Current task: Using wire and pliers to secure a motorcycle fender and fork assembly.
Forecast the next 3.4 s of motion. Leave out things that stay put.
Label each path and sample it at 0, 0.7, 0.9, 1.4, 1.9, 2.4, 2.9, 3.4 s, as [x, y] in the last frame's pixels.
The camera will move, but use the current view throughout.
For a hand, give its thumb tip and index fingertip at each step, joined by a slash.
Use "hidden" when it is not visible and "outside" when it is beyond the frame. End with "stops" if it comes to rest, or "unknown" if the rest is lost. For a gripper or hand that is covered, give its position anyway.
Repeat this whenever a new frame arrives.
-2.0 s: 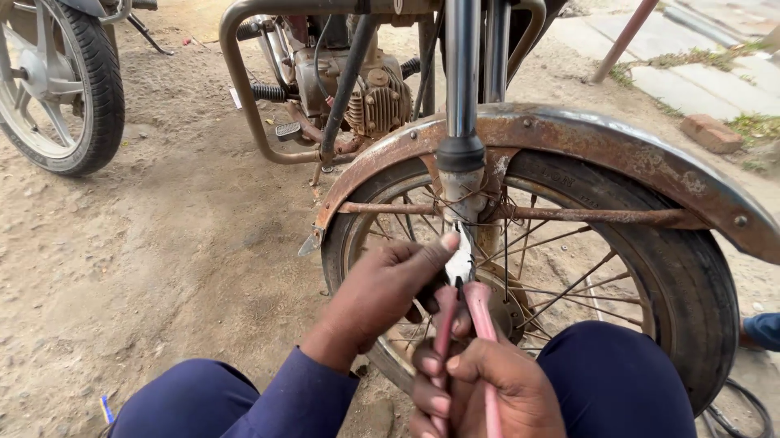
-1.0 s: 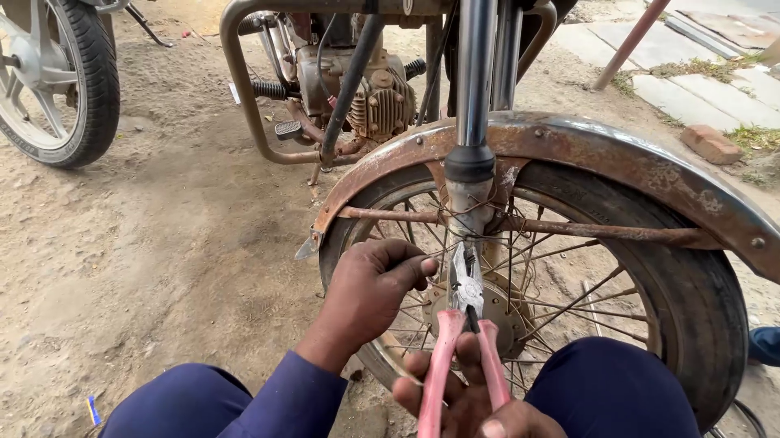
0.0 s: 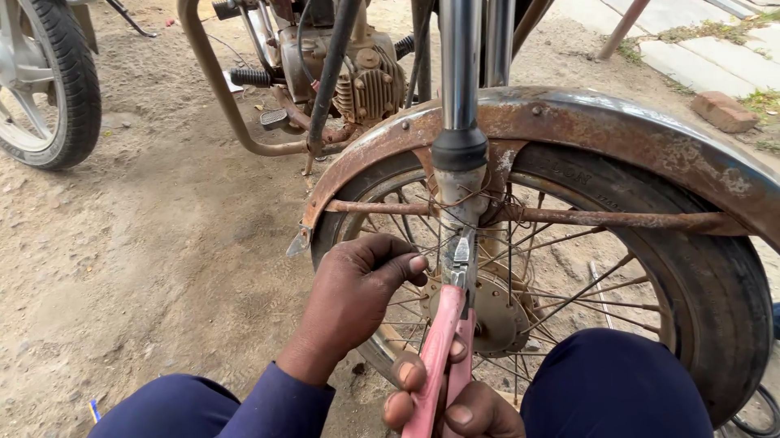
pink-handled pliers: [451, 319] [458, 322] [448, 323] [451, 323] [455, 325] [451, 324] [469, 339] [546, 331]
left hand: [422, 261]/[421, 266] [420, 259]/[417, 262] [422, 261]/[417, 262] [421, 261]/[416, 263] [422, 262]/[418, 265] [421, 263]/[418, 265] [412, 238]/[416, 287] [432, 263]/[433, 275]
right hand: [458, 416]/[451, 351] [473, 420]/[459, 353] [473, 425]/[456, 361] [468, 422]/[457, 363] [468, 421]/[460, 361] [494, 386]/[391, 311] [442, 390]/[422, 355] [538, 397]/[545, 361]

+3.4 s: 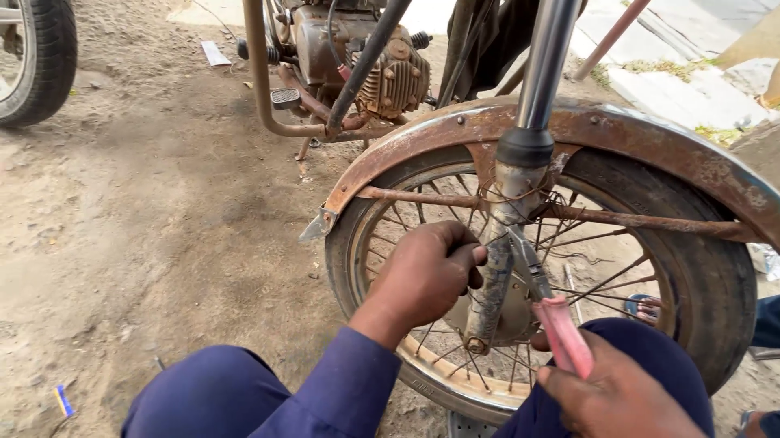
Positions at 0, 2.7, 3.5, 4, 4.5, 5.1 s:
pink-handled pliers: [555, 319] [531, 309] [592, 293] [632, 260] [537, 347] [524, 318]
thin rusty binding wire: [512, 209] [524, 203] [496, 198] stops
left hand: [481, 250]/[478, 261] [526, 264]/[505, 297] [571, 283]/[596, 335] [628, 395]/[561, 414] [557, 321]/[532, 355] [525, 280]/[525, 316]
right hand: [549, 376]/[551, 345] [556, 378]/[508, 334] [600, 355]/[596, 344] [689, 321]/[693, 298] [567, 348]/[496, 359] [576, 379]/[484, 357]

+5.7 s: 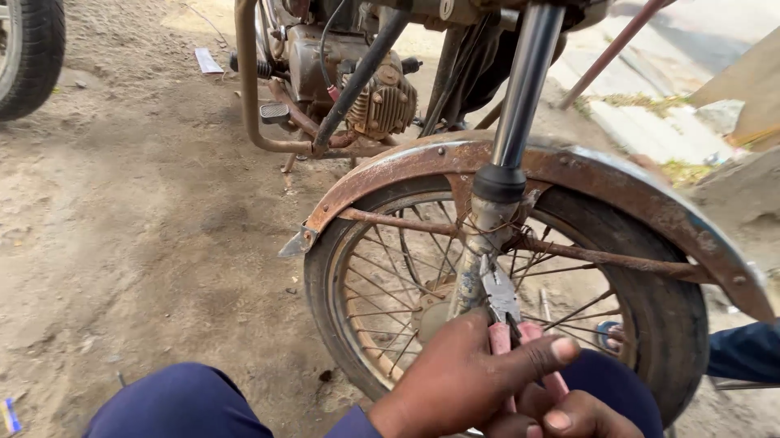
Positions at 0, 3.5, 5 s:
pink-handled pliers: [514, 338] hidden [621, 341]
thin rusty binding wire: [490, 231] [480, 244] [482, 249]
left hand: [559, 341]/[534, 376] [505, 285]/[487, 315] [521, 284]/[524, 280]

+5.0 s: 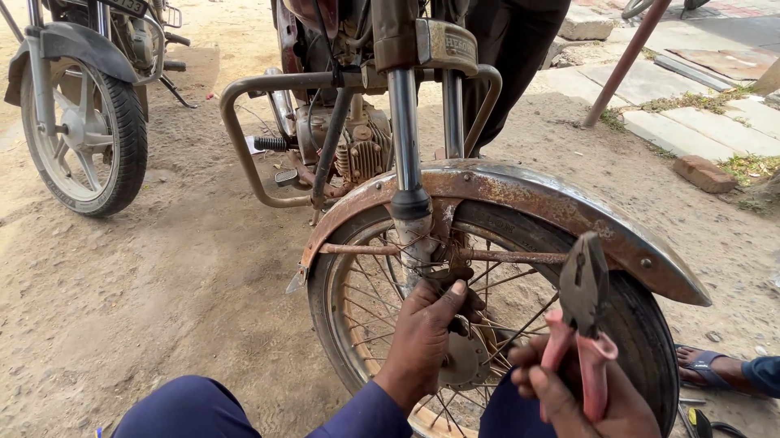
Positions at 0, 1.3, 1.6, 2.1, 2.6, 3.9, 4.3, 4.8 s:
pink-handled pliers: [580, 328] [604, 330] [629, 327] [629, 331] [702, 387] [541, 345] [521, 323] [509, 304]
thin rusty binding wire: [423, 255] hidden hidden [478, 253] [430, 250] [462, 261] hidden hidden
left hand: [460, 282]/[468, 279] [468, 228]/[458, 223] [462, 216]/[464, 233] [493, 226]/[479, 226] [438, 273]/[382, 227] [442, 249]/[417, 238] [469, 265]/[478, 236] [460, 264]/[475, 226]
right hand: [553, 409]/[558, 362] [554, 348]/[551, 332] [579, 345]/[566, 333] [580, 351]/[577, 321] [639, 392]/[629, 389] [534, 380]/[532, 356] [523, 370]/[504, 329] [518, 355]/[495, 317]

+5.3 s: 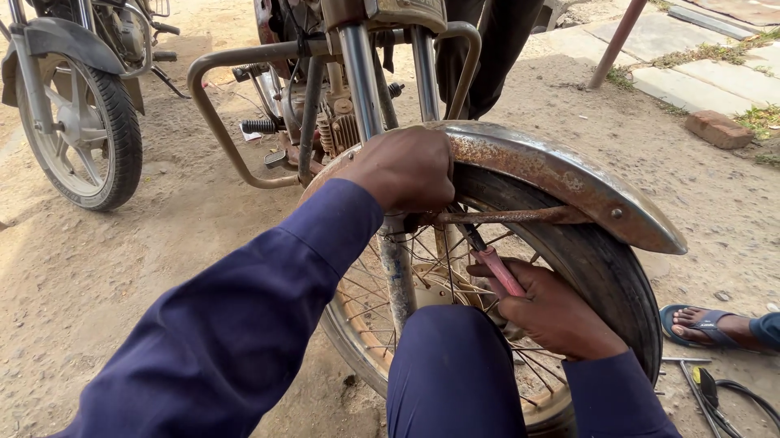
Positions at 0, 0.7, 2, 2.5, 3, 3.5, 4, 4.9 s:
pink-handled pliers: [491, 259] [485, 255] [480, 256] [481, 257] [482, 262] [480, 251] [475, 273] [450, 288]
thin rusty binding wire: hidden hidden [426, 219] [424, 220] [420, 231] [418, 226] [398, 227] [398, 220]
left hand: [424, 188]/[420, 189] [442, 162]/[437, 160] [437, 150]/[429, 147] [437, 150]/[427, 151] [441, 154]/[432, 156] [428, 147]/[426, 153] [424, 263]/[394, 269] [419, 245]/[423, 255]
right hand: [493, 293]/[474, 268] [496, 297]/[472, 268] [495, 294]/[486, 291] [489, 296]/[483, 287] [482, 290]/[473, 285] [481, 263]/[483, 271] [484, 303]/[470, 293] [452, 314]/[440, 304]

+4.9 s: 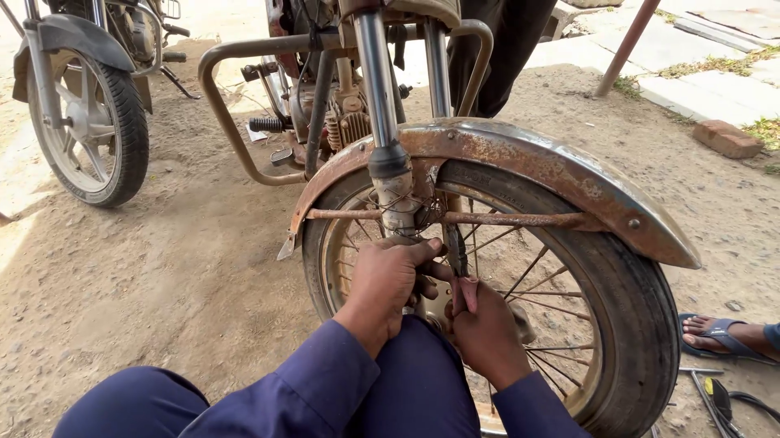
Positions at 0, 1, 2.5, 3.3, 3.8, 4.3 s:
pink-handled pliers: [463, 286] [461, 294] [522, 266] [494, 295] [492, 290] [495, 283]
thin rusty binding wire: [412, 212] hidden hidden [468, 218] [458, 210] [436, 204]
left hand: [434, 239]/[438, 250] [438, 222]/[441, 215] [448, 217]/[436, 225] [461, 233]/[467, 225] [436, 230]/[445, 224] [452, 237]/[456, 238]
right hand: [465, 314]/[452, 303] [464, 328]/[450, 299] [496, 282]/[528, 274] [502, 314]/[498, 301] [505, 326]/[494, 288] [503, 319]/[491, 294]

